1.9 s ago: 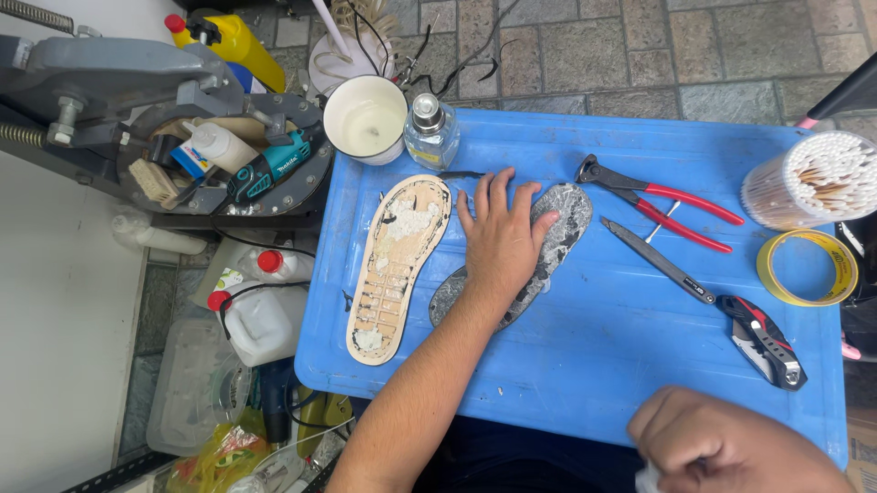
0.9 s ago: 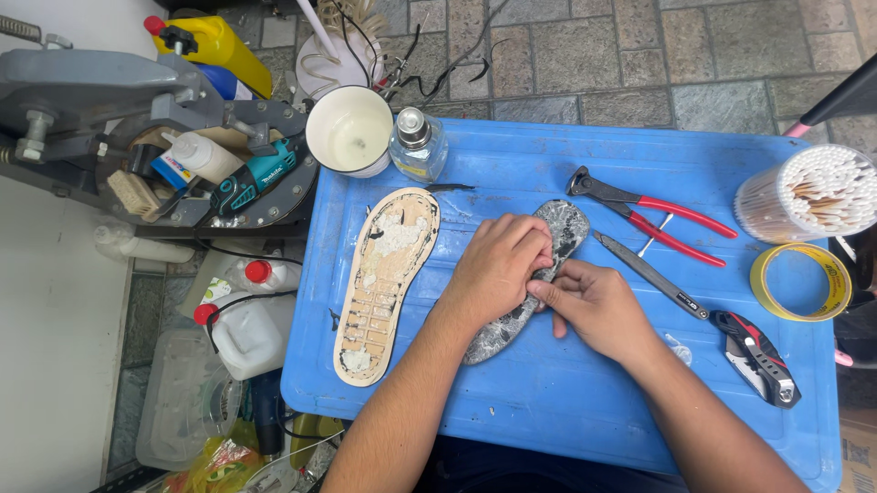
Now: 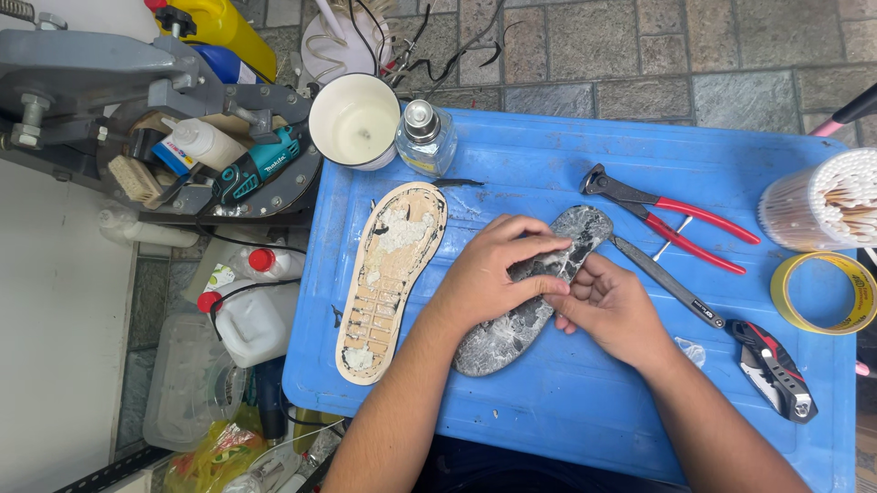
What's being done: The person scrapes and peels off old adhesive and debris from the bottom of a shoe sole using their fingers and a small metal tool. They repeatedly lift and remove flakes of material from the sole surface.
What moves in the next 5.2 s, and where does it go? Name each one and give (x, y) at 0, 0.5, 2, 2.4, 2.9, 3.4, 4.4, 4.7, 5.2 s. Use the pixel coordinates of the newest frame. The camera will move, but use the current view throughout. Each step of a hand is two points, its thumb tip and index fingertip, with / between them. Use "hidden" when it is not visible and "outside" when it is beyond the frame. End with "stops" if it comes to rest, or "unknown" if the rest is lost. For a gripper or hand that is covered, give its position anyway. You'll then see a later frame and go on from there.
gray-black shoe sole: (534, 292) (533, 298) (534, 296) (536, 298) (534, 300) (538, 296) (533, 302) (526, 313) (525, 321)
slim gray metal cutter: (667, 281) (667, 281) (667, 281) (666, 273) (630, 290) (665, 276) stops
left hand: (559, 286)/(563, 244) (557, 253)/(547, 255) (567, 271)/(578, 243) (571, 274)/(567, 259) (575, 285)/(570, 265) (576, 273)/(563, 252) (585, 297)/(565, 247) (592, 248)/(584, 241) (601, 261)/(583, 254)
right hand: (554, 298)/(551, 273) (559, 284)/(546, 279) (556, 293)/(550, 261) (636, 281)/(646, 265) (603, 270)/(594, 262) (676, 254)/(677, 247) (603, 248)/(612, 217) (604, 262)/(610, 225) (603, 261)/(588, 258)

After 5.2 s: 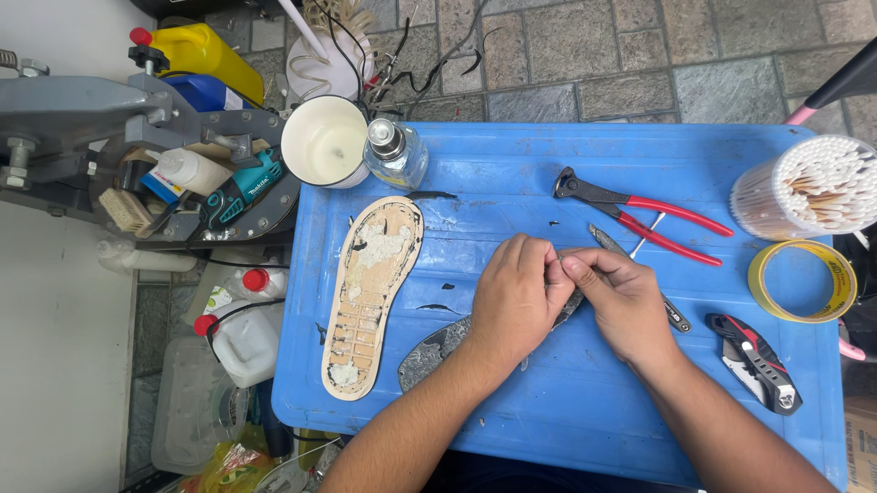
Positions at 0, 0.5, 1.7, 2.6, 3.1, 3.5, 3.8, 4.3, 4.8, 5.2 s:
gray-black shoe sole: (496, 329) (497, 331) (582, 262) (555, 322) (565, 314) stops
left hand: (564, 265)/(545, 259) (541, 258)/(535, 257) (513, 283)/(526, 245) (524, 286)/(523, 279) (498, 280)/(495, 260) (502, 299)/(499, 285) (502, 303)/(496, 282) (498, 303)/(492, 284) (495, 293)/(492, 282) (491, 296)/(490, 287)
right hand: (572, 264)/(558, 262) (568, 262)/(549, 265) (698, 220)/(715, 215) (534, 343)/(511, 309) (523, 319)/(514, 307) (521, 321)/(513, 315) (522, 324)/(517, 321) (502, 330)/(494, 299) (511, 323)/(506, 324) (532, 319)/(538, 325)

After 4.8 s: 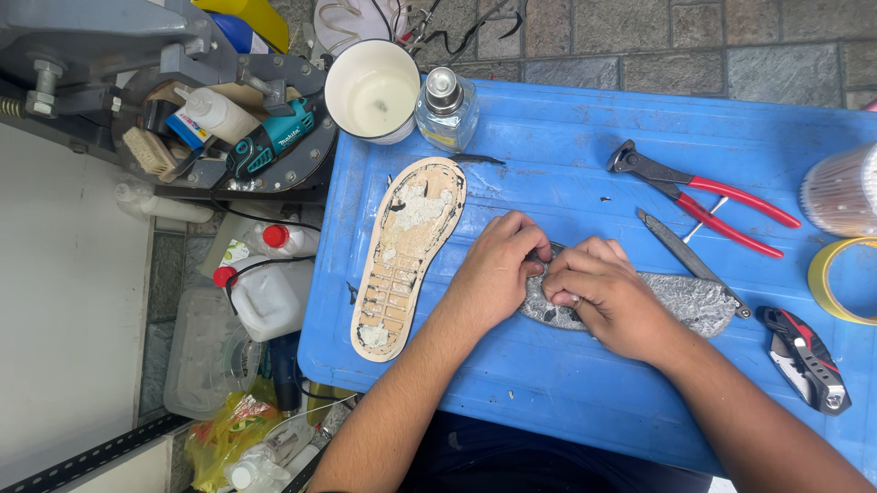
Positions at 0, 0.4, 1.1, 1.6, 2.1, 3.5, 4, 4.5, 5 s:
gray-black shoe sole: (623, 294) (619, 298) (615, 300) (610, 295) (616, 300) (624, 300) (610, 295) (622, 298) (585, 325)
small white adhesive scrap: hidden hidden (579, 284) (581, 278) (582, 273) (598, 249) (687, 331) (602, 481) hidden
left hand: (540, 268)/(539, 257) (537, 272)/(538, 262) (576, 294)/(567, 277) (564, 285)/(568, 267) (570, 279)/(569, 269) (562, 303)/(560, 268) (539, 255)/(545, 239) (551, 257)/(551, 249) (567, 242)/(565, 228)
right hand: (556, 301)/(552, 301) (582, 298)/(586, 305) (591, 275)/(584, 271) (575, 291)/(583, 252) (567, 295)/(586, 246) (592, 245)/(589, 240) (745, 280)/(754, 309) (582, 280)/(587, 260) (573, 282)/(568, 258)

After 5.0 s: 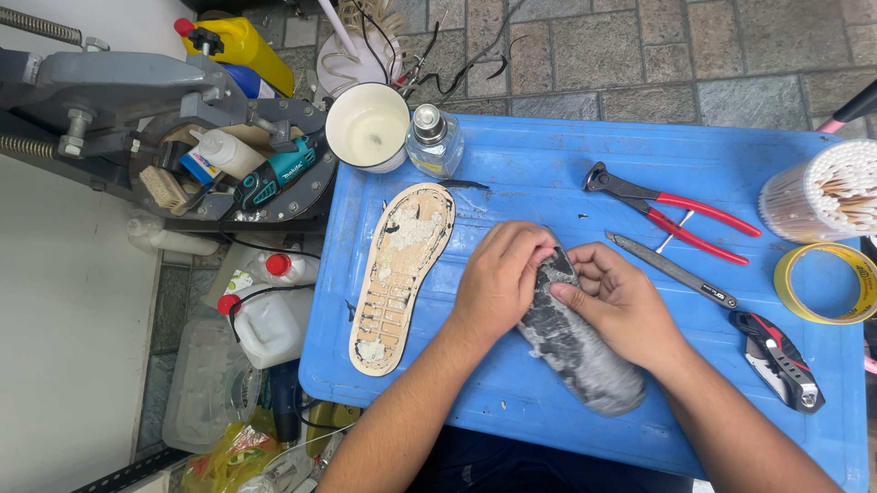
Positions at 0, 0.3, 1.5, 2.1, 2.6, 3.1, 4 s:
gray-black shoe sole: (569, 329) (567, 324) (574, 305) (573, 296) (567, 302) (575, 296) (548, 291)
slim gray metal cutter: (671, 270) (671, 270) (671, 270) (671, 270) (671, 270) (671, 270) (684, 251)
left hand: (548, 252)/(545, 239) (561, 256)/(550, 232) (530, 247)/(520, 214) (555, 256)/(549, 241) (547, 259)/(532, 250) (497, 224)/(503, 229) (560, 275)/(545, 253)
right hand: (557, 290)/(553, 268) (557, 293)/(559, 261) (608, 260)/(612, 255) (593, 262)/(581, 247) (580, 276)/(568, 263) (602, 263)/(592, 247) (658, 240)/(666, 216)

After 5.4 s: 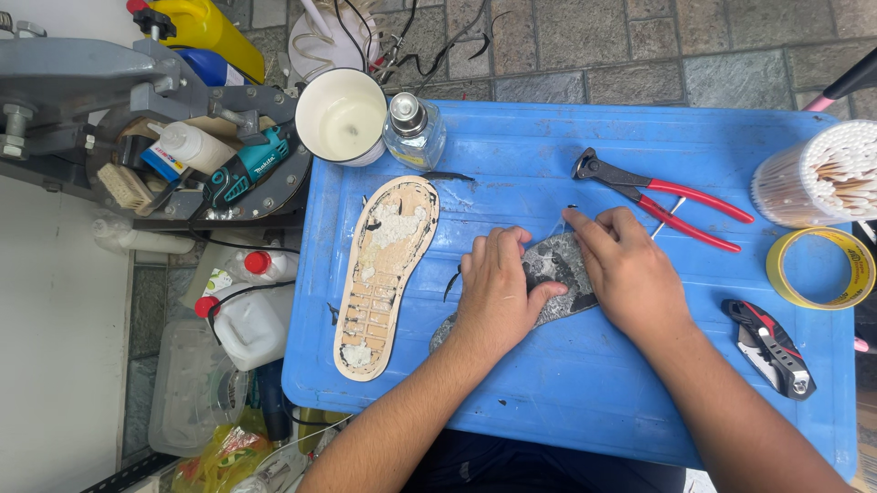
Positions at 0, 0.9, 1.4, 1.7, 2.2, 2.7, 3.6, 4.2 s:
gray-black shoe sole: (518, 299) (529, 302) (532, 305) (524, 305) (521, 313) (526, 325) (540, 332) (529, 299)
slim gray metal cutter: (603, 260) (613, 256) (609, 247) (605, 244) (597, 244) (594, 244) (596, 252) (603, 255)
left hand: (567, 293)/(528, 238) (548, 259)/(548, 256) (539, 270)/(540, 275) (535, 272)/(531, 264) (549, 272)/(543, 266) (549, 284)/(545, 283) (549, 277)/(554, 270) (546, 273)/(560, 259)
right hand: (579, 247)/(568, 215) (559, 258)/(583, 222) (559, 244)/(590, 220) (558, 245)/(587, 222) (558, 242)/(581, 219) (564, 234)/(585, 221) (567, 251)/(573, 228) (573, 264)/(581, 228)

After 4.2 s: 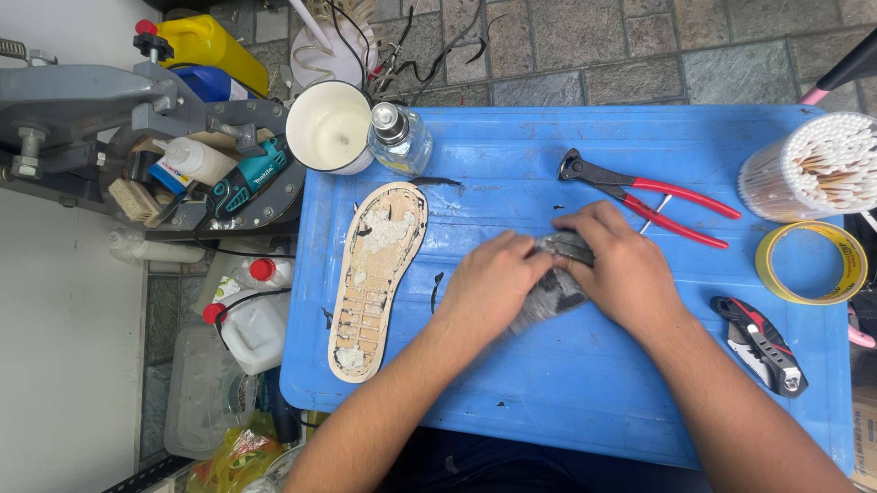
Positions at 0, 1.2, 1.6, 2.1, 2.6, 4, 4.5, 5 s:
gray-black shoe sole: (514, 301) (506, 261) (505, 261) (516, 269) (528, 219) (543, 215) (588, 220) (587, 218)
slim gray metal cutter: (586, 256) (593, 246) (593, 246) (620, 234) (586, 253) stops
left hand: (530, 276)/(544, 261) (542, 255)/(536, 249) (542, 251)/(533, 245) (549, 267)/(545, 259) (576, 271)/(550, 222) (552, 254)/(537, 228) (553, 274)/(554, 253) (545, 243)/(547, 237)
right hand: (556, 265)/(564, 230) (560, 245)/(592, 236) (563, 243)/(594, 237) (622, 223)/(637, 206) (598, 251)/(613, 225) (568, 261)/(551, 250) (596, 261)/(552, 231) (562, 255)/(539, 246)

